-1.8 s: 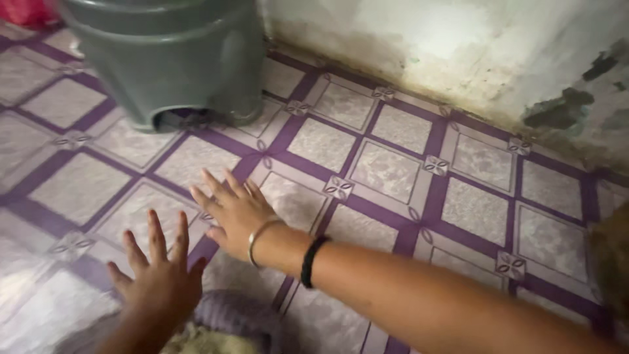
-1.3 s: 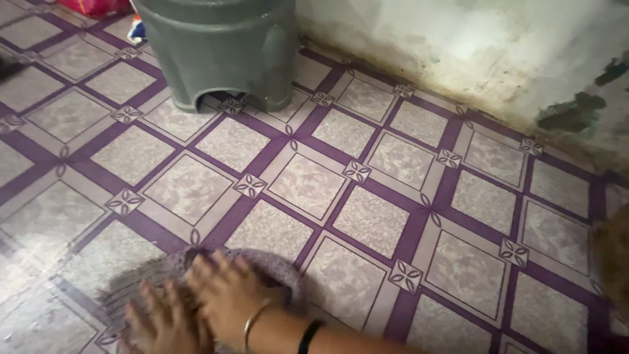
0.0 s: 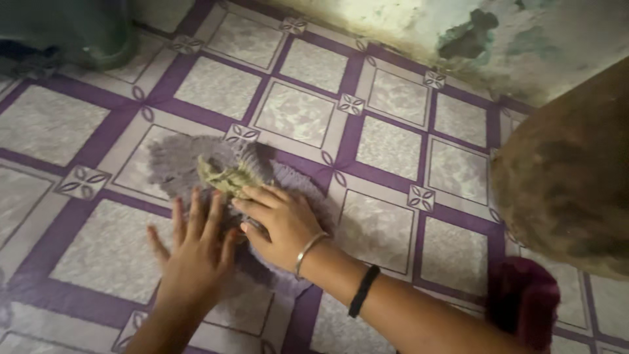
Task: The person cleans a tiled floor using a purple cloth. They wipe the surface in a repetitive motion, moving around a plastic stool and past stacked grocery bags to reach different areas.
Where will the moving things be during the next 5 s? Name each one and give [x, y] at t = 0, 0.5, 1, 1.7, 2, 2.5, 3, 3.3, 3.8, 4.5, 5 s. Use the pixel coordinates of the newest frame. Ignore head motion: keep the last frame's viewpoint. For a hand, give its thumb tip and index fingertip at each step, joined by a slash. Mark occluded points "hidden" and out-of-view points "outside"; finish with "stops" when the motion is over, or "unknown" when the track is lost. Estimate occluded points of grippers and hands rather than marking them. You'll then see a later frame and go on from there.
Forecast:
purple knitted cloth: [246, 202] [272, 185] [382, 197] [365, 146] [422, 139] [477, 152] [480, 159] [487, 172] [481, 156] [476, 155] [326, 223]
left hand: [229, 227]/[213, 188] [227, 182]/[212, 145] [360, 181]/[358, 150] [282, 173]/[274, 145] [279, 177]/[265, 152] [408, 159]/[399, 119] [425, 157]/[419, 116] [429, 159]/[423, 118] [427, 159]/[420, 118] [418, 157]/[412, 118] [297, 155]/[280, 117]
right hand: [238, 224]/[230, 193] [235, 176]/[228, 145] [366, 185]/[369, 155] [316, 153]/[316, 119] [401, 132]/[406, 115] [473, 134]/[488, 126] [473, 146]/[487, 135] [482, 152]/[501, 142] [473, 143]/[487, 133] [461, 144]/[470, 131] [287, 243]/[283, 210]

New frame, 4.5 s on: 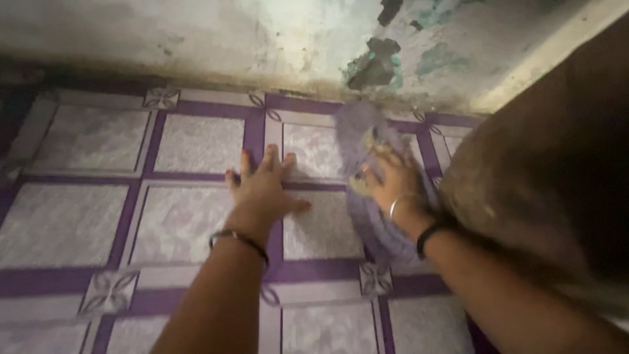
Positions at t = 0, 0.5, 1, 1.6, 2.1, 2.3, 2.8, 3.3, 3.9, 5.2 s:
purple knitted cloth: [383, 182] outside [267, 264] outside [276, 260] [291, 199] outside [107, 268] outside [154, 239]
left hand: [305, 210]/[289, 155] [115, 267]/[73, 217] outside outside outside outside outside outside outside outside
right hand: [364, 170]/[372, 149] outside [244, 260]/[252, 227] outside [263, 256]/[264, 237] [269, 180]/[283, 158] outside [70, 263]/[57, 235] outside [113, 243]/[122, 211]

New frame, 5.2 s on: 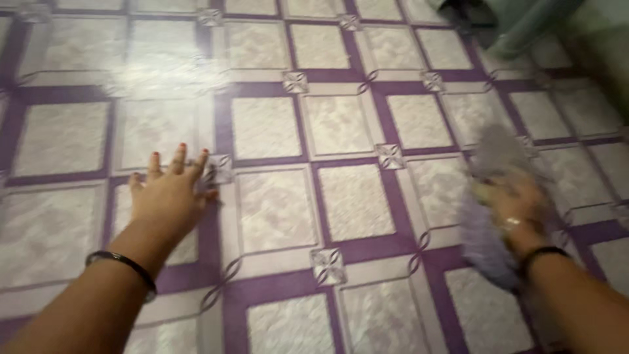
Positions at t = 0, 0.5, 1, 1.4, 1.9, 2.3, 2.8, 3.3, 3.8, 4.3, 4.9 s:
purple knitted cloth: [503, 206] [324, 200] [342, 179] [446, 194] [234, 188] [463, 174] [342, 101] [283, 184] [348, 183] [225, 212] [317, 153]
left hand: [218, 195]/[209, 149] [198, 186]/[182, 137] [183, 179]/[161, 137] [168, 190]/[139, 143] [178, 186]/[156, 147] [148, 205]/[98, 151] [164, 226]/[125, 146] [152, 194]/[85, 144] [102, 254]/[27, 201] [105, 238]/[46, 187] [105, 255]/[34, 202]
right hand: [486, 185]/[503, 174] [306, 189]/[306, 159] [330, 164]/[330, 143] [428, 171]/[440, 155] [210, 182]/[204, 149] [452, 153]/[469, 145] [324, 89]/[327, 70] [280, 182]/[261, 168] [333, 190]/[336, 164] [218, 206]/[203, 178] [294, 147]/[293, 118]

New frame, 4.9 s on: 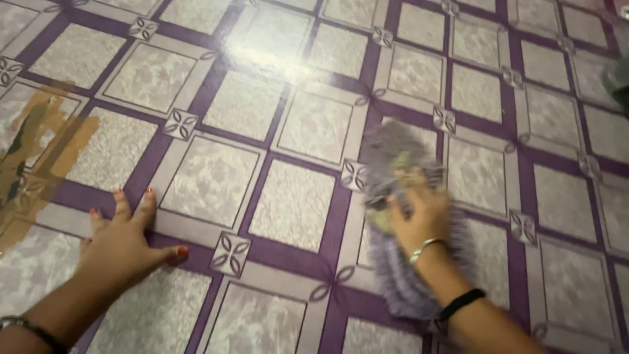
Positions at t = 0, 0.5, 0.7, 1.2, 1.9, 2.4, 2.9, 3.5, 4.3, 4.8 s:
purple knitted cloth: [413, 216] [318, 207] [316, 206] [317, 204] [332, 218] [329, 211] [366, 265] [300, 198] [367, 144] [288, 140]
left hand: [190, 253]/[154, 187] [191, 271]/[166, 199] [189, 270]/[164, 200] [190, 264]/[160, 197] [216, 292]/[188, 234] [204, 278]/[179, 220] [250, 191]/[225, 142] [174, 221]/[153, 186] [163, 198]/[131, 161] [164, 206]/[120, 177]
right hand: [389, 201]/[397, 172] [297, 196]/[297, 167] [294, 198]/[294, 169] [294, 194]/[293, 166] [316, 213]/[312, 184] [309, 201]/[308, 173] [346, 257]/[356, 227] [273, 192]/[278, 159] [345, 130]/[356, 112] [272, 124]/[278, 101]

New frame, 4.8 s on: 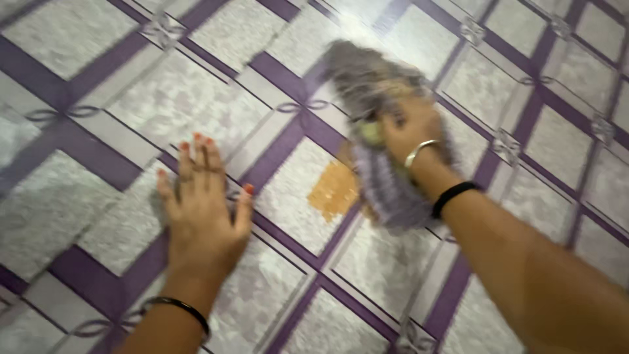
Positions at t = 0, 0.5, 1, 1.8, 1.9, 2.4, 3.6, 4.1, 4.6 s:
purple knitted cloth: [391, 136] [307, 137] [510, 271] [429, 247] [466, 247] outside outside [450, 211] outside
left hand: [248, 188]/[207, 140] [232, 176]/[191, 124] [291, 233]/[262, 191] [333, 278]/[312, 227] [310, 284]/[286, 235] [357, 239]/[329, 193] [368, 252]/[347, 203] [375, 261]/[358, 210] [369, 250]/[348, 204]
right hand: [380, 112]/[394, 84] [287, 141]/[283, 104] [492, 249]/[508, 221] [423, 229]/[438, 195] [461, 232]/[474, 214] outside/[616, 352] outside [433, 205]/[444, 175] outside

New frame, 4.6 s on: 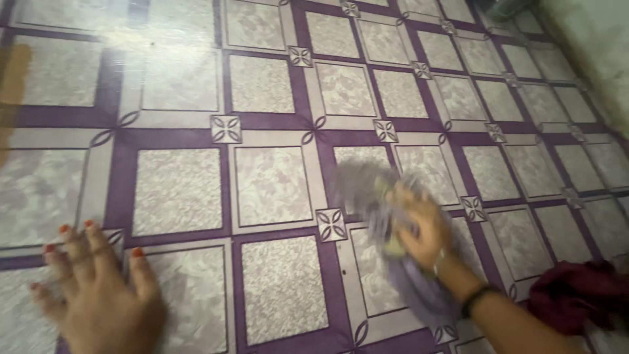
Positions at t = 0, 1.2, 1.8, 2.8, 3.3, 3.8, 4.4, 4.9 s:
purple knitted cloth: [408, 236] [314, 134] [269, 229] [390, 214] [479, 283] [469, 159] [345, 210] [412, 236]
maroon cloth: [580, 297] [580, 297] [580, 297] [580, 297] [543, 194] [538, 149] [517, 65] [517, 65]
left hand: [137, 252]/[88, 224] [73, 323]/[60, 314] [126, 225]/[78, 192] [320, 207]/[300, 163] [297, 209]/[269, 172] [304, 232]/[268, 180] [308, 199]/[284, 151] [304, 187]/[277, 139]
right hand: [397, 223]/[388, 199] [299, 113]/[302, 94] [248, 227]/[237, 188] [378, 200]/[382, 173] [473, 278]/[470, 249] [467, 139]/[481, 131] [332, 210]/[328, 176] [402, 234]/[400, 209]

